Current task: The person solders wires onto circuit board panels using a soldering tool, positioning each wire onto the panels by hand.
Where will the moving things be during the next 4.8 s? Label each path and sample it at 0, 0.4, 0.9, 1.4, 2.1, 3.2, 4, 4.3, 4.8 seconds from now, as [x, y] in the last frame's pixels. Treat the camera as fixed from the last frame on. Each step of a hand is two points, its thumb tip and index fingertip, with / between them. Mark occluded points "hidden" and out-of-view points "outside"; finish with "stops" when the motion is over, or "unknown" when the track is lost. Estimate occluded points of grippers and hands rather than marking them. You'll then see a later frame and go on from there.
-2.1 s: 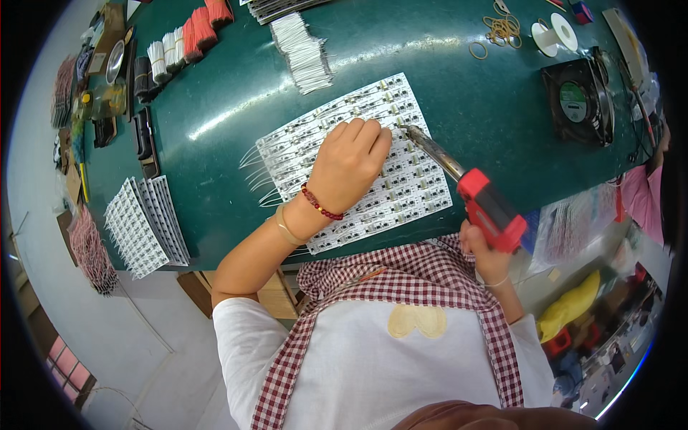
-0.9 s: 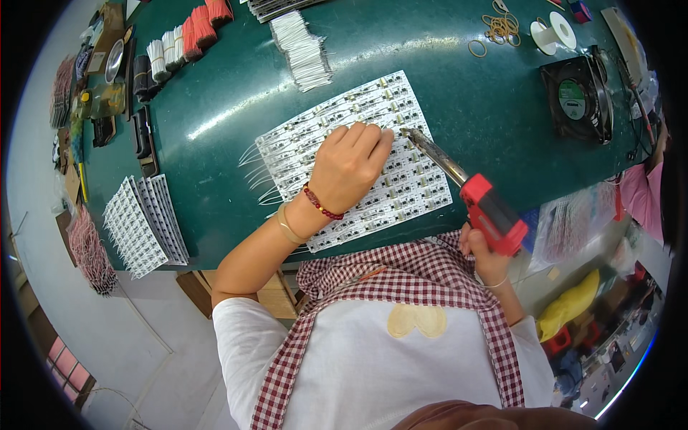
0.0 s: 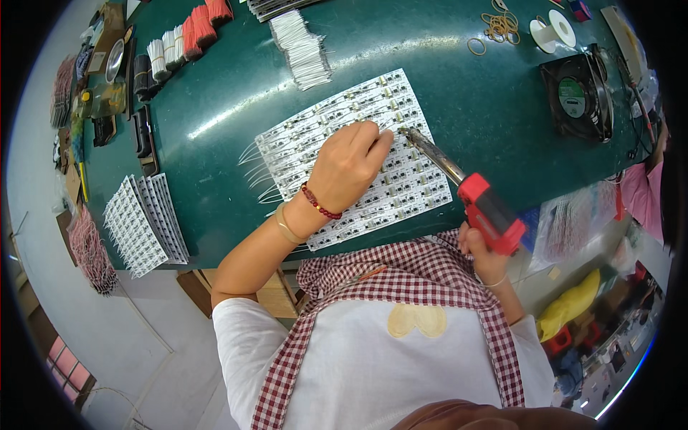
red and black soldering gun: [476, 193] [478, 194] [476, 197] [475, 192] [477, 199] [566, 235] [629, 198] [615, 246] [503, 216]
left hand: [376, 147]/[390, 134] [378, 145]/[391, 135] [377, 144]/[387, 136] [377, 146]/[388, 136] [376, 149]/[386, 142] [384, 151]/[397, 143] [390, 151]/[392, 149] [381, 150]/[383, 147] [380, 150]/[386, 145]
right hand: [461, 232]/[461, 231] [467, 229]/[464, 229] [459, 233]/[460, 230] [457, 231]/[459, 226] [467, 235]/[464, 232] [545, 269]/[545, 224] [615, 200]/[613, 193] [602, 250]/[605, 223] [488, 251]/[482, 219]

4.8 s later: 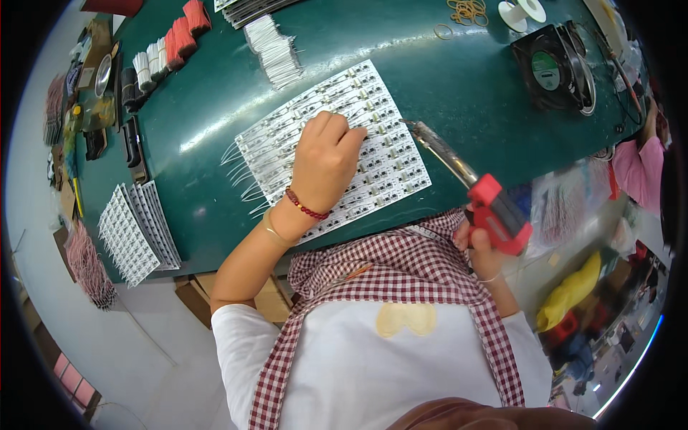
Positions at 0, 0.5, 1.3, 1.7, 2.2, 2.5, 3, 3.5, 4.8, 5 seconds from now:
red and black soldering gun: [487, 196] [460, 188] [462, 188] [453, 187] [460, 187] [461, 188] [452, 193] [456, 195] [449, 196] [459, 197]
right hand: [474, 232]/[467, 202] [450, 224]/[447, 227] [448, 226]/[447, 224] [443, 224]/[444, 218] [446, 223]/[446, 220] [447, 225]/[447, 221] [442, 227]/[443, 218] [442, 229]/[444, 217] [442, 232]/[444, 222] [445, 234]/[447, 223]

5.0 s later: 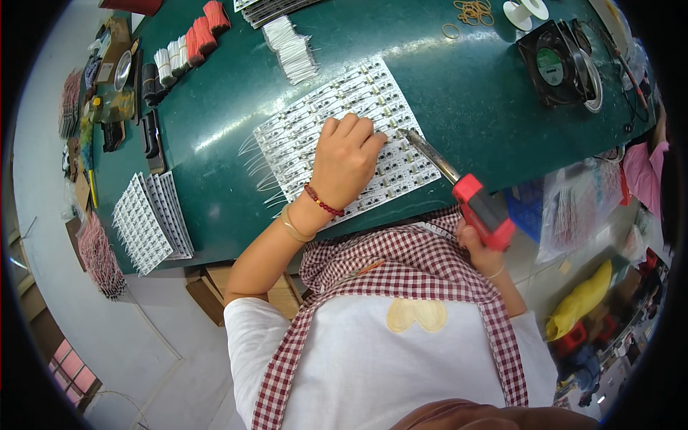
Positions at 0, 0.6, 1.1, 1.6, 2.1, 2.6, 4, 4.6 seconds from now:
red and black soldering gun: [470, 193] [465, 198] [474, 201] [469, 206] [464, 205] [467, 206] stops
left hand: [375, 144]/[382, 139] [378, 151]/[388, 146] [378, 151]/[385, 145] [378, 157]/[391, 151] [381, 157]/[389, 151] unknown

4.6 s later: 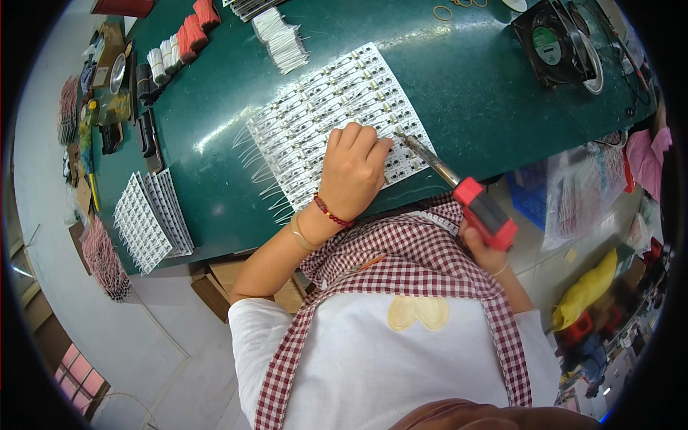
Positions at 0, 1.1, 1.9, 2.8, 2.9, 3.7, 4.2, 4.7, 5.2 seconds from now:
red and black soldering gun: [470, 197] [471, 202] [478, 202] [466, 185] [466, 185] [471, 184] [462, 182] [469, 184] [490, 175]
left hand: [379, 150]/[389, 144] [381, 152]/[391, 146] [380, 156]/[391, 149] [378, 132]/[377, 129] [379, 132]/[378, 128] unknown
right hand: [459, 231]/[461, 219] [460, 235]/[463, 224] [464, 236]/[466, 222] [456, 221]/[457, 212] [455, 221]/[457, 212] [458, 221]/[459, 210] [454, 218]/[455, 209] [458, 220]/[458, 210] [479, 208]/[471, 218]

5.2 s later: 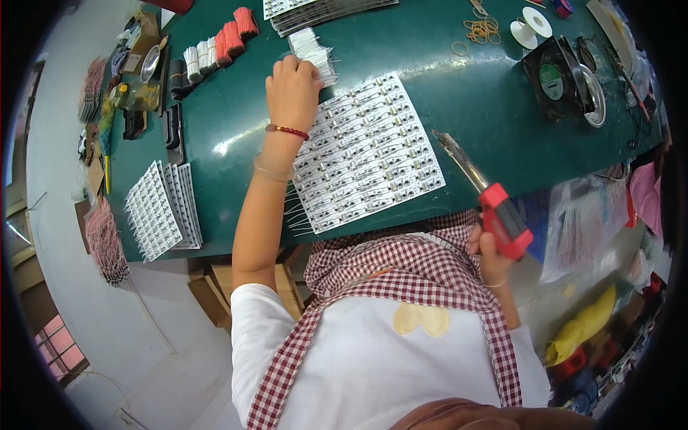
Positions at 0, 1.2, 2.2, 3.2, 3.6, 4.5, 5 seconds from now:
red and black soldering gun: [495, 202] [508, 203] [506, 200] [486, 206] [468, 195] [497, 220] [501, 218]
small bunch of short white wires: hidden hidden [313, 74] [330, 121] [428, 228] hidden hidden
left hand: [317, 82]/[313, 74] [321, 80]/[319, 76] [316, 76]/[315, 74] [349, 119]/[351, 118] [429, 227]/[433, 224] [406, 191]/[408, 192] [406, 183]/[407, 183]
right hand: [482, 232]/[474, 242] [490, 232]/[490, 209] [491, 229]/[490, 207] [468, 240]/[470, 229] [442, 238]/[444, 213] [483, 247]/[477, 244] [486, 245]/[485, 234]

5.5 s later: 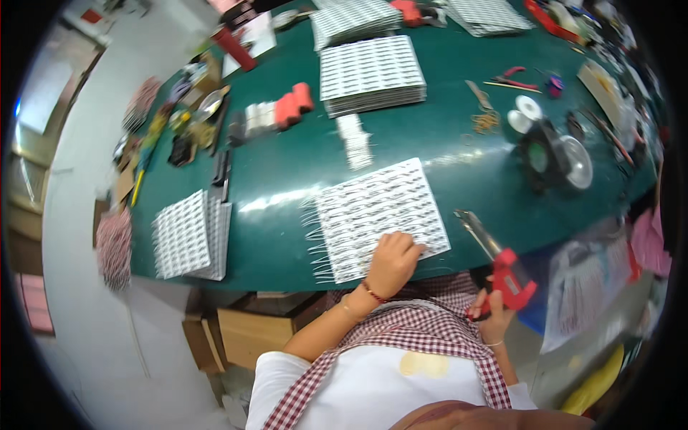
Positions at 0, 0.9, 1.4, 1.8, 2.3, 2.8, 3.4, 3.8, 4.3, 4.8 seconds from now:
red and black soldering gun: [505, 268] [500, 285] [478, 284] [474, 287] [483, 290] [478, 293] [487, 296] [480, 297] stops
left hand: [417, 253]/[422, 249] [409, 249]/[417, 245] [403, 245]/[416, 238] [403, 245]/[416, 238] [403, 245]/[415, 238] [405, 247]/[417, 241] [407, 248]/[418, 243] [410, 252]/[420, 246] [411, 251]/[419, 246] [410, 258]/[419, 249]
right hand: [494, 289]/[488, 281] [492, 311]/[486, 296] [468, 311]/[466, 312] [463, 314]/[464, 308] [467, 317]/[468, 312] [466, 318]/[466, 312] [470, 322]/[470, 316] [466, 324]/[467, 316] stops

